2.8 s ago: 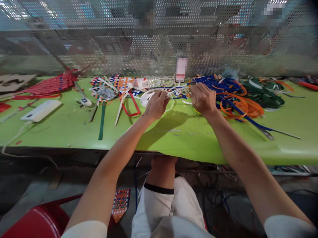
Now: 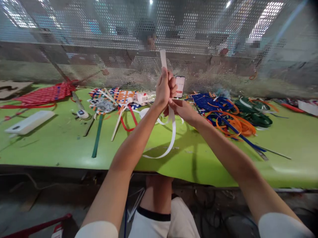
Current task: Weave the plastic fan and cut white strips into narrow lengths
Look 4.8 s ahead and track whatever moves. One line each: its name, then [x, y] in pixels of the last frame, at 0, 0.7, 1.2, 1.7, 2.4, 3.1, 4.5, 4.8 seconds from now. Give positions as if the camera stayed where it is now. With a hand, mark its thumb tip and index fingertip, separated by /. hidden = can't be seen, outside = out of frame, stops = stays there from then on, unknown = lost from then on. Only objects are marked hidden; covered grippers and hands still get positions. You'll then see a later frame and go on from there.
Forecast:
white plastic strips: [172, 120] [164, 99] [148, 88] [147, 87] [157, 96] [156, 94] [145, 96] [146, 97]
left hand: [168, 55]/[175, 76] [138, 44]/[153, 69] [102, 49]/[123, 63] [117, 52]/[126, 61] [139, 38]/[150, 65] [118, 37]/[137, 63] [100, 70]/[113, 76] [107, 62]/[122, 73]
right hand: [166, 96]/[168, 107] [162, 109]/[167, 114] [174, 110]/[172, 120] [172, 118]/[171, 124] [162, 88]/[157, 97] [157, 101]/[161, 111] [178, 118]/[180, 122] [179, 118]/[179, 122]

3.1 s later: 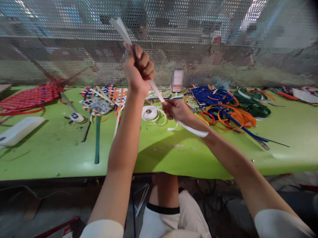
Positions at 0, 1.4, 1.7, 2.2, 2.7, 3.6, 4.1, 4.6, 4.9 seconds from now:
white plastic strips: [158, 93] [145, 95] [146, 96] [135, 109] [132, 131] [153, 152] [153, 155] [155, 156] [155, 158]
white plastic strip: hidden [192, 108] [193, 107] [187, 112] [186, 115] [198, 116] [197, 111] [196, 113] [196, 124]
left hand: [112, 28]/[136, 59] [91, 68]/[108, 75] [99, 58]/[117, 70] unknown
right hand: [160, 100]/[164, 110] [182, 115]/[183, 119] [182, 116]/[181, 119] [176, 119]/[173, 121] [168, 130]/[167, 123] [183, 121]/[181, 124] [182, 124]/[181, 122] [179, 123]/[179, 123] [182, 124]/[178, 125]

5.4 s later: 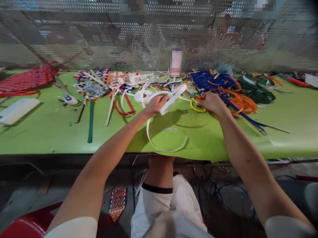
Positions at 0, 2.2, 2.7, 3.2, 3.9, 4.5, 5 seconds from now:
white plastic strips: [149, 132] [152, 125] [152, 125] [152, 127] [152, 129] [151, 129] [149, 128]
white plastic strip: [174, 98] [164, 89] [153, 83] [161, 92] [170, 104] [166, 112] [193, 66]
yellow-handled scissors: [197, 104] [191, 99] [191, 101] [191, 103] [190, 99] [194, 93] [200, 102]
left hand: [168, 96]/[169, 103] [157, 86]/[159, 90] [157, 81]/[159, 92] unknown
right hand: [197, 105]/[202, 101] [182, 103]/[188, 103] [184, 107]/[188, 108] [184, 108]/[186, 110] [179, 101]/[193, 106] [188, 92]/[189, 88] [196, 74]/[195, 80]

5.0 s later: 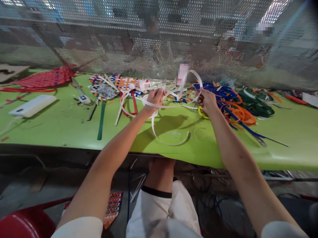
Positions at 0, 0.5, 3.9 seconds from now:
white plastic strips: [154, 131] [149, 130] [148, 117]
white plastic strip: [198, 78] [216, 75] hidden
left hand: [165, 84]/[163, 95] [139, 81]/[137, 84] [124, 84]/[124, 86]
right hand: [200, 85]/[199, 90] [231, 83]/[224, 88] [185, 120]/[184, 124]

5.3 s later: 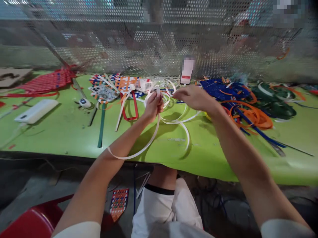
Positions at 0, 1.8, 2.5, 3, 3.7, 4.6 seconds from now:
white plastic strips: [152, 139] [165, 107] [147, 125] [165, 129] [165, 131] [165, 139]
white plastic strip: [186, 129] [178, 124] [195, 85] [183, 117] [183, 121] hidden
left hand: [162, 92]/[160, 96] [155, 89]/[159, 89] [143, 83]/[148, 87] [161, 91]/[164, 93] [158, 90]/[160, 96] [169, 95]/[169, 103]
right hand: [171, 96]/[174, 101] [166, 98]/[168, 107] [191, 76]/[190, 86] [173, 93]/[173, 101] [178, 91]/[179, 99] [167, 105]/[170, 112]

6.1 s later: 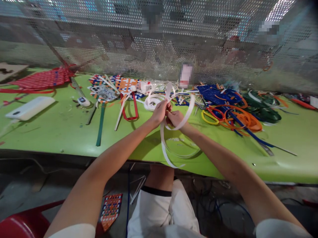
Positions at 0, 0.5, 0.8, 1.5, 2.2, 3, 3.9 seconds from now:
white plastic strips: [162, 136] [162, 138] [162, 138] [162, 138] [162, 138] [162, 138] [171, 121]
left hand: [167, 98]/[168, 108] [171, 103]/[174, 106] [174, 103]/[177, 107] [173, 103]/[176, 107] [172, 103]/[176, 108] [174, 104]/[174, 113] [167, 70]/[170, 83]
right hand: [161, 111]/[168, 121] [179, 95]/[180, 97] [178, 96]/[183, 96] [179, 96]/[181, 95] [177, 98]/[180, 99] [180, 95]/[186, 95] [165, 109]/[168, 115]

